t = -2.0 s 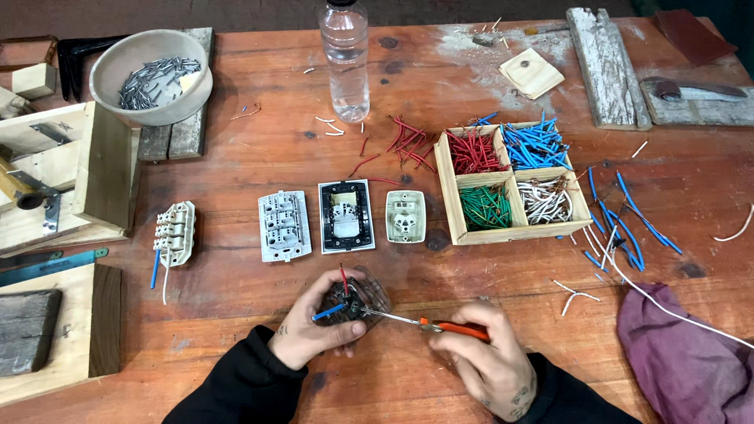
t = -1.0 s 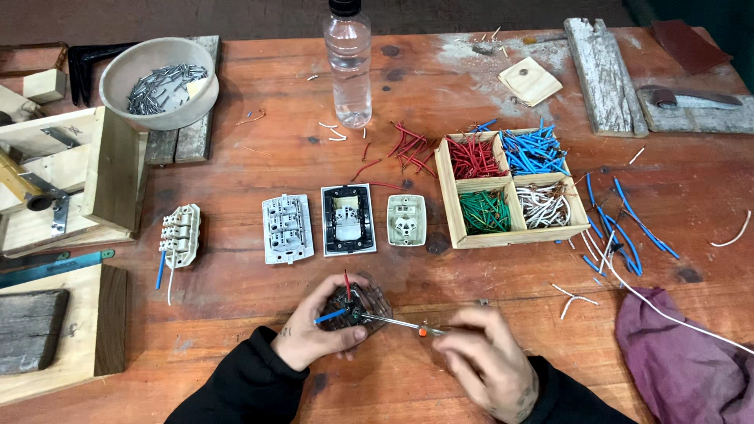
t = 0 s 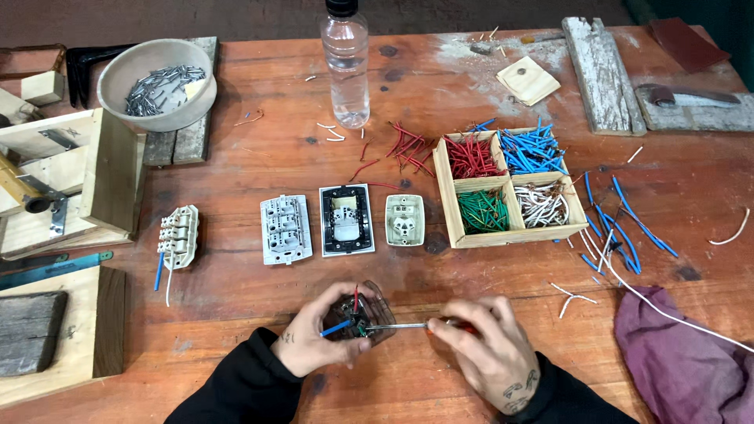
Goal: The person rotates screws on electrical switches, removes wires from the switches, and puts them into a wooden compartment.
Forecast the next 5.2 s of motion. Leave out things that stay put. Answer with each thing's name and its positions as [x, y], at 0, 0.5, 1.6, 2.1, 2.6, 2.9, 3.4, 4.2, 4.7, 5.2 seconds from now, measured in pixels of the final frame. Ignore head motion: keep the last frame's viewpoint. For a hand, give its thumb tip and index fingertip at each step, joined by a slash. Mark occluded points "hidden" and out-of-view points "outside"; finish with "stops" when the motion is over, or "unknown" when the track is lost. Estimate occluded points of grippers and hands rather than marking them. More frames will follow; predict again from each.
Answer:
clear dark electrical switch: [359, 314] [359, 310] [357, 310] [358, 309] [358, 309] [360, 308] [355, 302] [361, 312] [378, 334] [381, 330]
orange-handled screwdriver: [436, 325] [429, 341] [431, 337] [433, 337] [433, 336] [432, 333] [430, 337] [431, 335] [448, 355] [437, 358]
short green wire: [360, 326] [357, 321] [357, 318] [359, 319] [359, 318] [359, 316] [355, 314] [366, 322] [405, 344] [405, 345]
short blue wire: [336, 329] [333, 325] [332, 320] [334, 324] [334, 323] [335, 322] [330, 321] [340, 326] [383, 356] [388, 358]
left hand: [372, 345]/[372, 300] [369, 337]/[368, 291] [368, 336]/[368, 291] [369, 337]/[369, 290] [370, 338]/[367, 291] [368, 339]/[367, 291] [366, 332]/[360, 285] [374, 346]/[370, 294] [391, 358]/[390, 306] [386, 347]/[389, 311]
right hand: [451, 331]/[434, 321] [439, 355]/[429, 331] [437, 355]/[429, 342] [438, 342]/[434, 332] [428, 345]/[435, 326] [434, 345]/[433, 335] [444, 338]/[433, 322] [435, 343]/[435, 329] [420, 365]/[421, 328] [421, 355]/[418, 349]

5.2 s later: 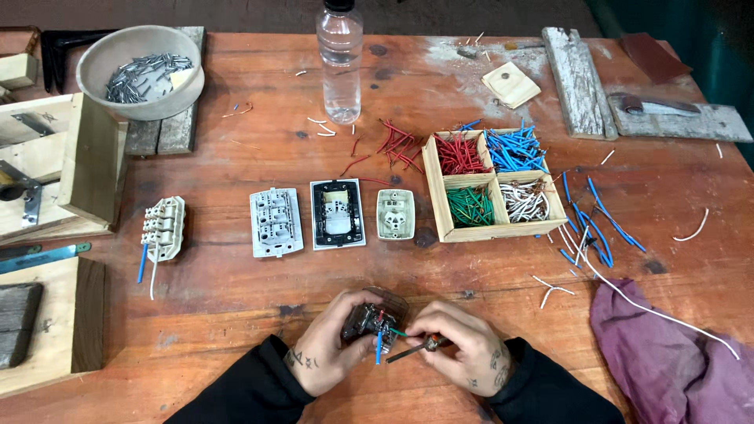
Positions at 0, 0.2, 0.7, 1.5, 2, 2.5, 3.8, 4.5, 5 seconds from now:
orange-handled screwdriver: [429, 344] [433, 354] [428, 366] [439, 367] [425, 365] [456, 379] [474, 295] [442, 329] [437, 324]
short green wire: [398, 332] [400, 337] [401, 339] [400, 340] [396, 335] [418, 344] hidden hidden hidden
short blue wire: [379, 347] [376, 349] [378, 346] [382, 353] [383, 353] [383, 339] [353, 339] [345, 344] [351, 347]
left hand: [378, 337]/[380, 302] [375, 335]/[382, 301] [370, 335]/[379, 301] [384, 350]/[383, 314] [381, 342]/[382, 322] [377, 334]/[372, 315] [370, 332]/[367, 306] [357, 326]/[364, 313] [357, 331]/[365, 318]
right hand: [414, 342]/[411, 335] [413, 346]/[414, 339] [402, 363]/[404, 330] [409, 354]/[415, 343] [404, 350]/[403, 332] [421, 353]/[425, 342] [475, 301]/[471, 281] [443, 343]/[441, 322] [439, 335]/[436, 315]

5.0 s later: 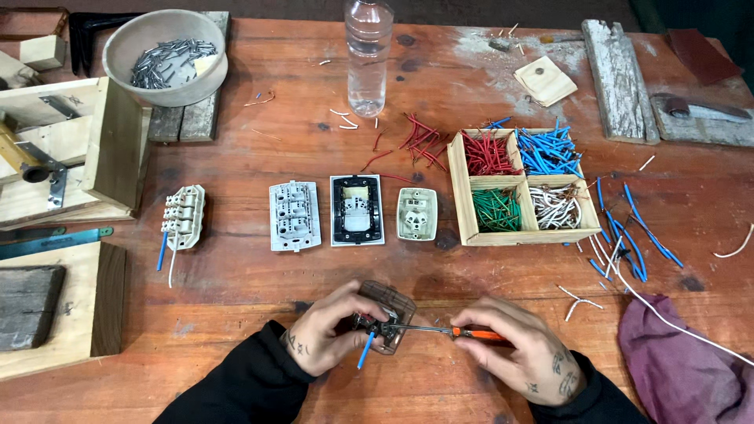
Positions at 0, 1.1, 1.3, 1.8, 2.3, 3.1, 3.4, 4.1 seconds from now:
clear dark electrical switch: [383, 319] [381, 334] [379, 331] [382, 338] [377, 325] [399, 306] [424, 350] [375, 310]
orange-handled screwdriver: [457, 332] [457, 334] [457, 332] [462, 341] [464, 326] [451, 300] [462, 298] [442, 326]
short blue wire: [366, 350] [356, 355] [353, 352] [356, 361] [355, 340] [417, 301] [442, 329] [364, 300]
left hand: [373, 334]/[382, 320] [374, 352]/[379, 329] [373, 350]/[377, 325] [377, 357]/[381, 332] [378, 341]/[380, 315] [400, 343]/[378, 316] [391, 343]/[389, 321] [356, 305]/[372, 277]
right hand: [459, 344]/[456, 322] [492, 344]/[486, 332] [488, 350]/[480, 344] [497, 344]/[494, 328] [481, 342]/[472, 323] [430, 316]/[435, 314] [444, 313]/[442, 305] [447, 341]/[440, 314]

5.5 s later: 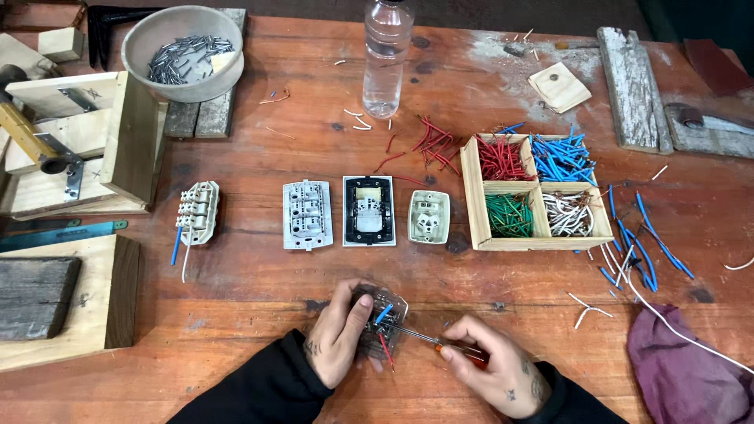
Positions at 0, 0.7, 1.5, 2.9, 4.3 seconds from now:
orange-handled screwdriver: [442, 344] [443, 349] [438, 343] [450, 342] [454, 326]
left hand: [367, 298]/[376, 297] [367, 295]/[380, 300] [363, 296]/[373, 297] [370, 299]/[380, 302] [386, 322]/[385, 298]
right hand: [445, 352]/[446, 348] [445, 370]/[444, 361] [459, 361]/[444, 341] [471, 357]/[455, 353] [480, 327]/[468, 313]

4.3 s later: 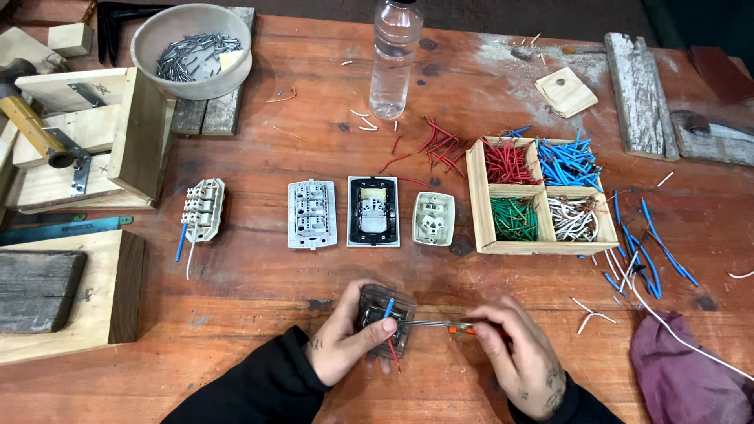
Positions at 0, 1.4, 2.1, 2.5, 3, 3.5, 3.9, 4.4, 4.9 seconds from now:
orange-handled screwdriver: [457, 326] [453, 325] [460, 336] [459, 324] [459, 321] [464, 327] [460, 319] [529, 368] [446, 327]
short blue wire: [389, 309] [380, 300] [386, 306] [387, 307] [386, 305] [386, 303] [389, 305] [400, 313] [411, 337]
left hand: [390, 321]/[388, 297] [384, 313]/[384, 288] [389, 323]/[391, 295] [390, 325]/[390, 296] [389, 322]/[390, 297] [389, 321]/[390, 295] [392, 324]/[393, 296] [393, 335]/[396, 290] [404, 337]/[398, 278]
right hand: [484, 328]/[471, 314] [484, 337]/[473, 313] [493, 344]/[494, 330] [499, 335]/[491, 320] [492, 337]/[484, 327] [495, 330]/[481, 315] [504, 328]/[485, 312] [522, 296]/[504, 292] [418, 326]/[417, 320]

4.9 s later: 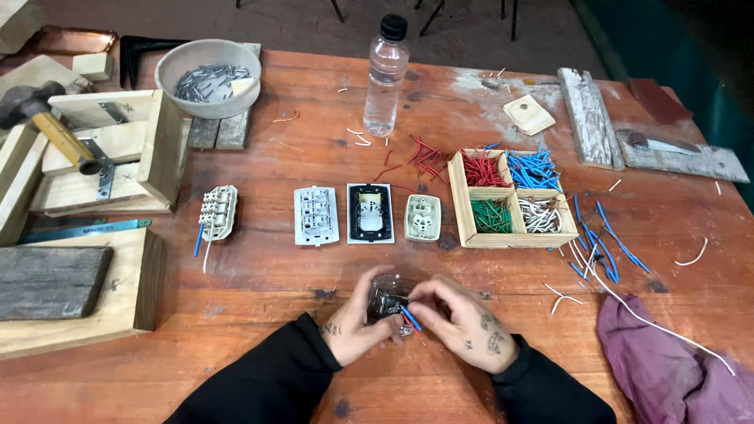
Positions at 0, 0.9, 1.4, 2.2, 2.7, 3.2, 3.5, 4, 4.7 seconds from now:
clear dark electrical switch: [392, 302] [388, 305] [388, 304] [381, 291] [382, 291] [380, 287] [382, 287] [377, 284] [379, 293]
orange-handled screwdriver: [438, 306] hidden hidden [509, 274] [453, 294] [451, 310] [454, 306] [446, 305] [443, 322]
short blue wire: [409, 317] [461, 273] [548, 160] hidden hidden hidden hidden hidden hidden
left hand: [402, 318]/[395, 269] [396, 314]/[390, 275] [394, 313]/[391, 273] [378, 292]/[382, 272] [377, 289]/[375, 261] [378, 295]/[374, 261] [380, 301]/[376, 264] [375, 290]/[374, 258] [373, 292]/[380, 263]
right hand: [415, 306]/[413, 303] [470, 286]/[469, 291] [552, 166]/[554, 161] [501, 273]/[504, 258] [484, 302]/[478, 291] [474, 318]/[471, 298] [477, 313]/[469, 301] [463, 318]/[452, 297] [463, 344]/[459, 316]

